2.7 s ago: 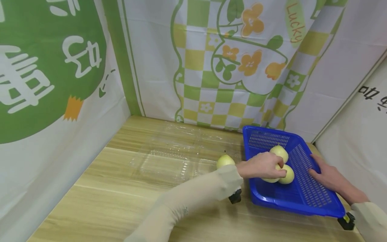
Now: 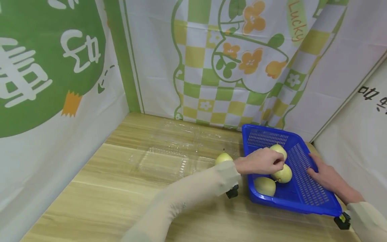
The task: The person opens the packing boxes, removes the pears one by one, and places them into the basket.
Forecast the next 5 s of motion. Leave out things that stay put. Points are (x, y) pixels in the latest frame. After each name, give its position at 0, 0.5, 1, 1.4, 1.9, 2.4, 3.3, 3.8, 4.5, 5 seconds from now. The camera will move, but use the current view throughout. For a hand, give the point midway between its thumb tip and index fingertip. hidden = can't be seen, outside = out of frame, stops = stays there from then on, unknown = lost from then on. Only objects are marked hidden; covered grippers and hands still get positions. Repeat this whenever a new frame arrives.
pale yellow pear: (224, 161) (224, 161) (224, 161) (224, 161) (226, 166) (226, 166) (227, 166) (227, 166) (230, 160) (236, 155)
left hand: (271, 164) (258, 156) (235, 151) (229, 158) (229, 162) (229, 164) (228, 169) (227, 169) (229, 162) (236, 158)

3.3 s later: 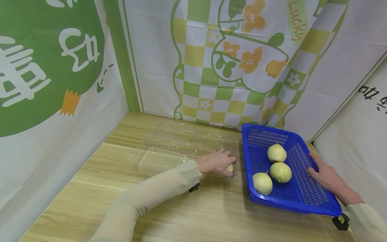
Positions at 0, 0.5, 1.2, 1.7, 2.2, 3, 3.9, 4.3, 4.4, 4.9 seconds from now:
pale yellow pear: (226, 166) (226, 166) (229, 159) (235, 155) (247, 142) (261, 138) (276, 143) (277, 147) (275, 150) (273, 156)
left hand: (227, 169) (226, 169) (228, 161) (235, 157) (245, 145) (261, 140) (279, 144) (278, 148) (275, 150) (273, 156)

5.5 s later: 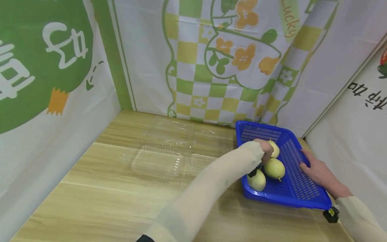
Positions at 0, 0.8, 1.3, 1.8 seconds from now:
left hand: (254, 157) (263, 145) (252, 130) (250, 121)

